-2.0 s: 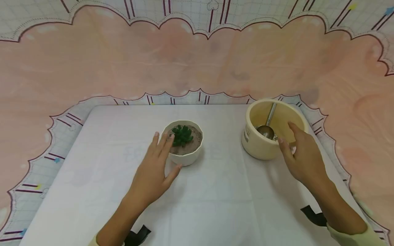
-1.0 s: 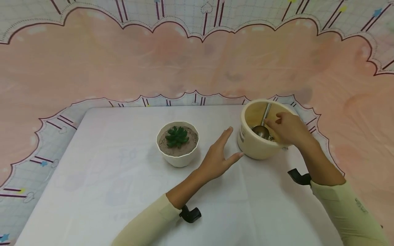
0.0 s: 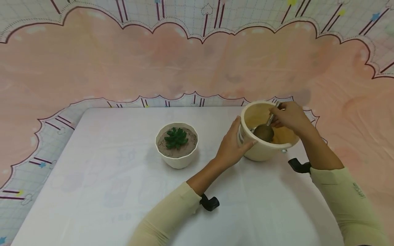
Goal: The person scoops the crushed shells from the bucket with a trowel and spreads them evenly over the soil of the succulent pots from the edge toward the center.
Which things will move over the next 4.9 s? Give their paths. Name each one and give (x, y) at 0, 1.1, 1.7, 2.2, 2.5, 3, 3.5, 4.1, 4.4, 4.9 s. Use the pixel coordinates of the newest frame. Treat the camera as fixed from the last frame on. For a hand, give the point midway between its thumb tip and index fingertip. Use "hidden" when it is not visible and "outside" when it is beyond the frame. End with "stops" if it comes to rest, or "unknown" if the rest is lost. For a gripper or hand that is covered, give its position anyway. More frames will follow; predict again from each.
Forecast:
metal scoop trowel: (266, 128) (272, 122) (272, 122) (269, 124) (269, 123) (265, 123) (261, 124) (257, 130) (257, 130) (262, 126)
right hand: (266, 110) (275, 111) (275, 113) (272, 114) (271, 112) (267, 110) (262, 114) (258, 118) (259, 119) (268, 115)

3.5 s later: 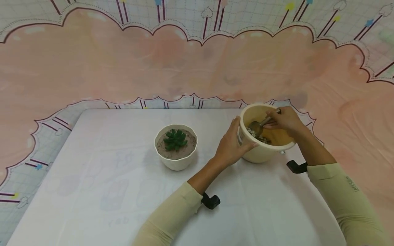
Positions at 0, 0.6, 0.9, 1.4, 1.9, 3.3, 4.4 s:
metal scoop trowel: (259, 126) (255, 131) (256, 132) (261, 128) (266, 123) (280, 116) (262, 113)
right hand: (260, 115) (256, 120) (257, 120) (266, 116) (274, 112) (295, 112) (279, 109)

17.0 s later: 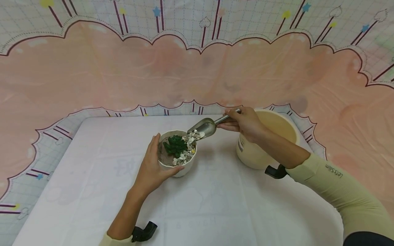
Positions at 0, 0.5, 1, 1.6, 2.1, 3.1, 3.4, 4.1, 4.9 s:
metal scoop trowel: (209, 126) (209, 126) (209, 125) (208, 124) (208, 123) (210, 127) (211, 127) (217, 127) (209, 125)
right hand: (220, 113) (223, 113) (222, 113) (221, 111) (220, 111) (222, 113) (224, 113) (229, 113) (217, 110)

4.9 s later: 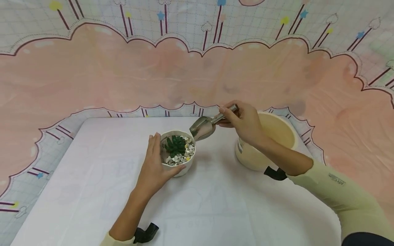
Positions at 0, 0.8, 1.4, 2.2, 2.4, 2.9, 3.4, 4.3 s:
metal scoop trowel: (209, 124) (278, 118) (266, 122) (263, 134) (268, 136) (272, 139) (274, 143) (270, 143)
left hand: (168, 150) (215, 151) (241, 146) (244, 139) stops
right hand: (217, 110) (289, 103) (268, 110) (257, 128) (263, 128) (269, 128) (273, 132) (266, 132)

